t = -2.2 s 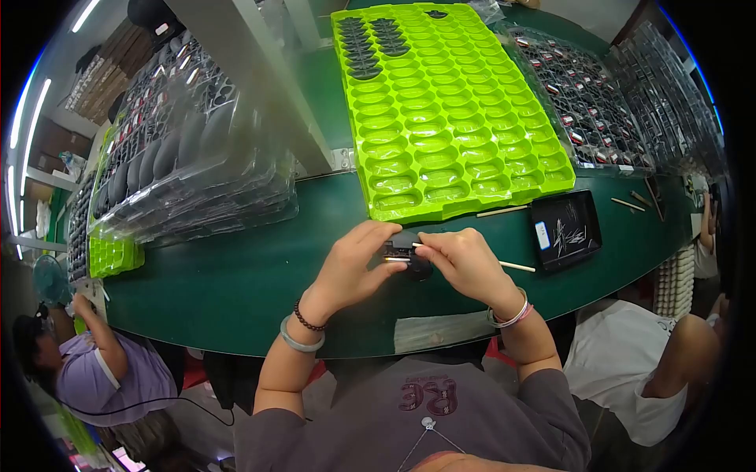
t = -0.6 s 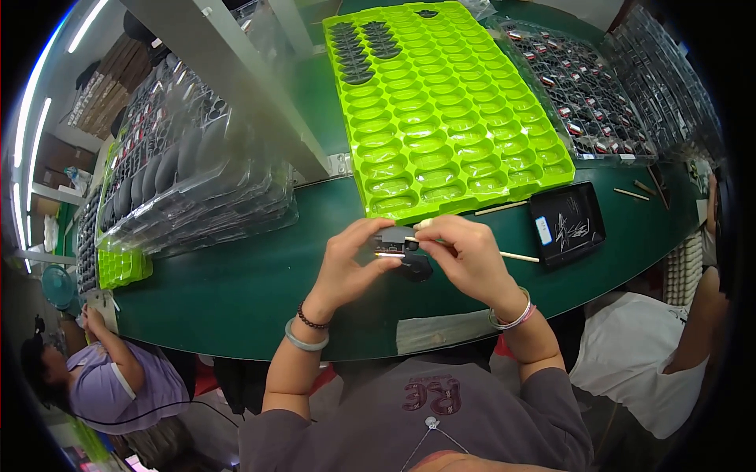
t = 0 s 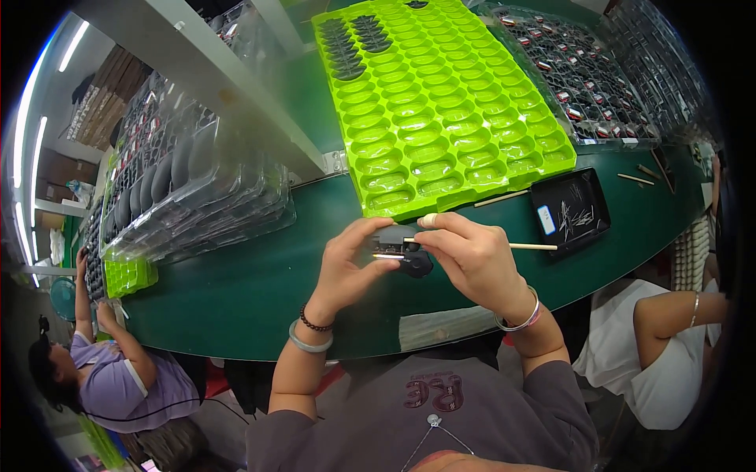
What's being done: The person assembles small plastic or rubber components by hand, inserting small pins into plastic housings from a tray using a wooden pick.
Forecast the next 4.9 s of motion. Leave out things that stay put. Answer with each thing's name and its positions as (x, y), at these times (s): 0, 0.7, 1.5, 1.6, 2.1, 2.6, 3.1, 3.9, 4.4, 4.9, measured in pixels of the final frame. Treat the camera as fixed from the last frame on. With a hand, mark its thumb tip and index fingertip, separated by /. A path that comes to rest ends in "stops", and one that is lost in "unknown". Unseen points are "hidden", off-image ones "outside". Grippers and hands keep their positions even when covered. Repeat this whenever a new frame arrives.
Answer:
wooden pick: (481, 244) (459, 232) (450, 236) (455, 229) (460, 242) (453, 224) (441, 219) (442, 218) (447, 216) (459, 223)
black plastic housing with attached lid: (393, 242) (392, 237) (410, 237) (408, 237) (412, 226) (413, 211) (261, 226) (118, 219) stops
left hand: (397, 262)/(389, 222) (395, 262)/(384, 218) (402, 254)/(405, 232) (403, 257)/(409, 241) (393, 241)/(406, 230) (399, 229)/(408, 212) (252, 251)/(237, 226) (108, 220)/(106, 225) (111, 219)/(104, 223) (93, 202)/(92, 204)
right hand: (432, 247)/(425, 236) (432, 245)/(424, 213) (418, 239)/(416, 230) (421, 231)/(416, 219) (422, 230)/(408, 219) (431, 241)/(418, 197) (428, 234)/(416, 205) (425, 226)/(422, 209) (430, 223)/(425, 207) (437, 230)/(435, 211)

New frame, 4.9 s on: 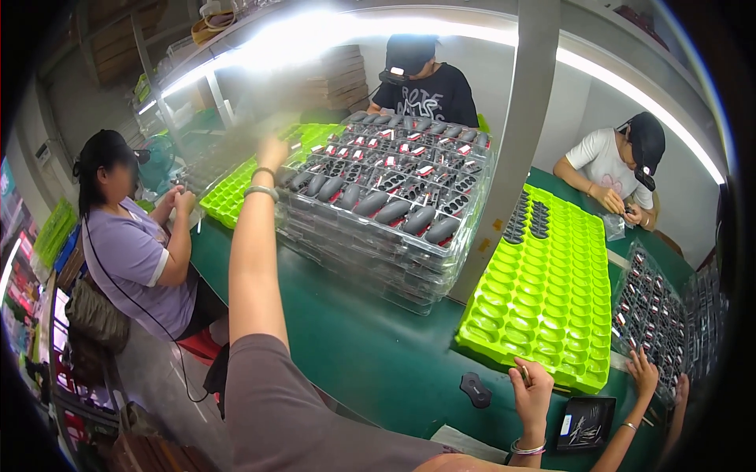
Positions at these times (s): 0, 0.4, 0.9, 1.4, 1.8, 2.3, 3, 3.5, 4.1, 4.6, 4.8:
wooden pick: (526, 376) (514, 389) (534, 378) (542, 388) (537, 391) (530, 387) (535, 390) (532, 390) (518, 392) stops
black plastic housing with battery: hidden hidden (526, 353) (558, 345) (552, 340) (531, 344) (527, 356) (523, 359) (505, 362) stops
dark oval plastic lid: (513, 240) (513, 240) (513, 240) (510, 269) (507, 296) (501, 332) (488, 352) (484, 356) stops
left hand: (287, 142)/(282, 141) (429, 297)/(425, 295) (525, 300)/(517, 299) (508, 235)/(503, 234) (510, 222)/(510, 219) (508, 345)/(516, 328) (490, 344)/(497, 344) (491, 352)/(492, 349) (493, 355)/(494, 344) stops
right hand: (510, 373)/(517, 361) (492, 383)/(506, 361) (519, 370)/(533, 349) (560, 350)/(558, 345) (552, 347)/(550, 348) (531, 351)/(524, 344) (529, 365)/(521, 356) (529, 365)/(520, 355) (510, 368)/(502, 358) (508, 367)/(499, 361) (507, 369)/(496, 364)

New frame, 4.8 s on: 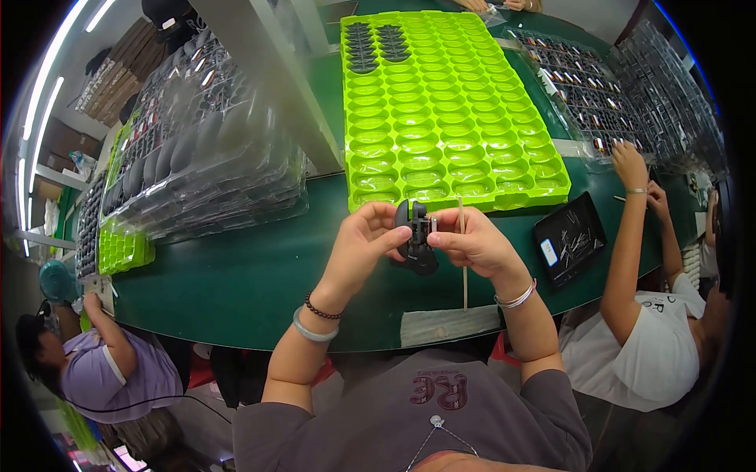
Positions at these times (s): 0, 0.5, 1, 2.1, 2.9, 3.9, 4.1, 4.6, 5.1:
wooden pick: (463, 254) (464, 253) (465, 254) (469, 255) (462, 259) (574, 271) (575, 263) (567, 250) (525, 275)
black plastic housing with battery: (421, 230) (421, 231) (422, 231) (420, 237) (417, 248) (394, 232) (394, 234) (398, 233) (410, 246)
dark oval plastic lid: (403, 228) (405, 227) (405, 229) (407, 233) (417, 230) (405, 224) (402, 225) (404, 226) (415, 238)
left hand: (406, 229)/(403, 214) (407, 231)/(410, 215) (408, 231)/(411, 216) (412, 242)/(413, 222) (405, 238)/(411, 227) (396, 242)/(397, 217) (397, 245)/(398, 219) (403, 243)/(404, 218) (412, 261)/(415, 224)
right hand: (430, 234)/(416, 232) (429, 236)/(417, 237) (430, 238)/(417, 236) (432, 242)/(421, 246) (421, 264)/(412, 225) (557, 235)/(564, 233) (558, 235)/(567, 237) (557, 234)/(559, 237) (493, 251)/(494, 245)

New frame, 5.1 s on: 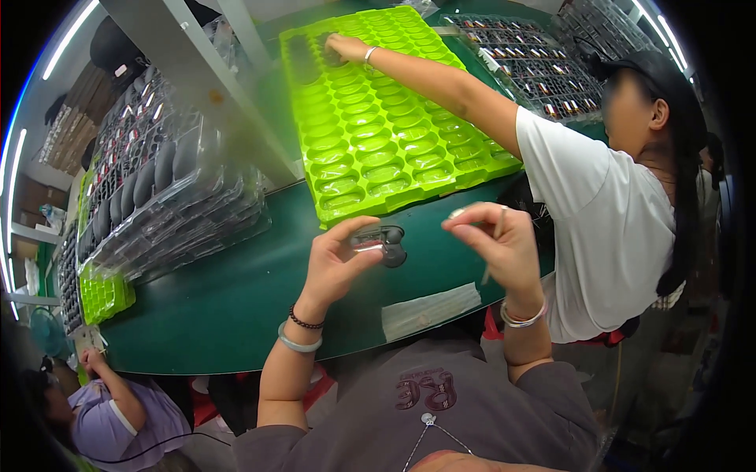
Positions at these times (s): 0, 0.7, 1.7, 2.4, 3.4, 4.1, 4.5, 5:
wooden pick: (494, 247) (441, 241) hidden hidden hidden hidden hidden hidden
black plastic housing with battery: (374, 241) (371, 247) (388, 236) (374, 225) stops
dark oval plastic lid: (377, 231) (372, 236) (388, 225) (372, 215) stops
left hand: (379, 255)/(375, 220) (378, 264)/(375, 222) (399, 251)/(389, 215) (385, 242)/(374, 212) stops
right hand: (457, 230)/(456, 224) (401, 238)/(398, 230) (420, 224)/(416, 217) (402, 214)/(393, 206) (401, 219)/(393, 208) (412, 191)/(399, 189) (412, 191)/(401, 185) (414, 186)/(400, 178)

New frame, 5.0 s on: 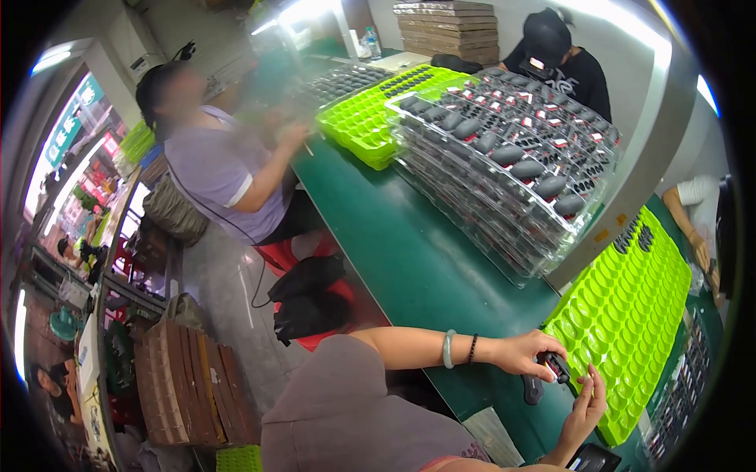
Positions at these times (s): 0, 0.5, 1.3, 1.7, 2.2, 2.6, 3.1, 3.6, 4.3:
left hand: (547, 382)/(561, 359) (540, 368)/(559, 344) (534, 378)/(554, 354) stops
right hand: (590, 380)/(590, 367) (574, 383)/(578, 369) (559, 389)/(561, 378) (554, 388)/(554, 380) (557, 385)/(564, 372) (556, 386)/(563, 377) (552, 387)/(556, 378) (556, 389)/(564, 375) (555, 393)/(562, 379)

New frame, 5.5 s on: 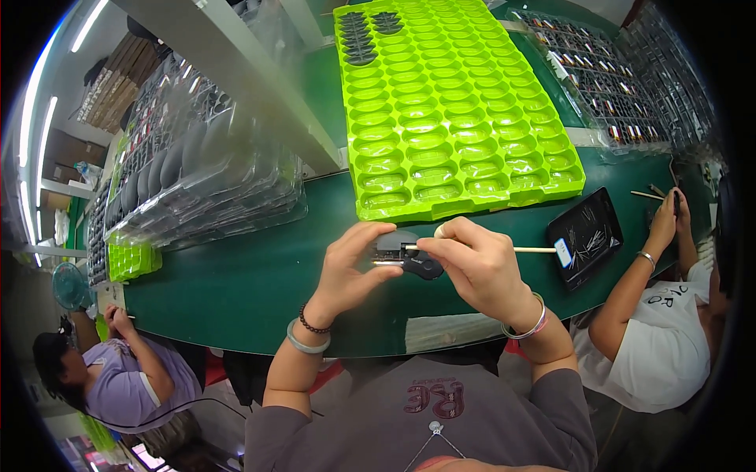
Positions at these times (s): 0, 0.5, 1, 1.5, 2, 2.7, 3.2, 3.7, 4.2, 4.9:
wooden pick: (481, 249) (482, 252) (477, 252) (461, 251) (477, 254) (483, 249) (505, 225) (449, 258) (452, 259) (480, 253)
black plastic housing with battery: (392, 253) (397, 257) (397, 255) (397, 253) (394, 254) (398, 261) (397, 284) (400, 257) (402, 252) (396, 251)
dark oval plastic lid: (396, 240) (399, 246) (400, 243) (400, 241) (398, 241) (402, 248) (400, 274) (402, 243) (403, 239) (397, 236)
right hand: (441, 254)/(427, 242) (435, 255)/(426, 247) (431, 253)/(425, 247) (423, 254)/(413, 234) (431, 254)/(426, 237) (430, 259)/(435, 253) (467, 223)/(465, 215) (423, 268)/(405, 228) (421, 262)/(405, 226) (439, 253)/(437, 240)

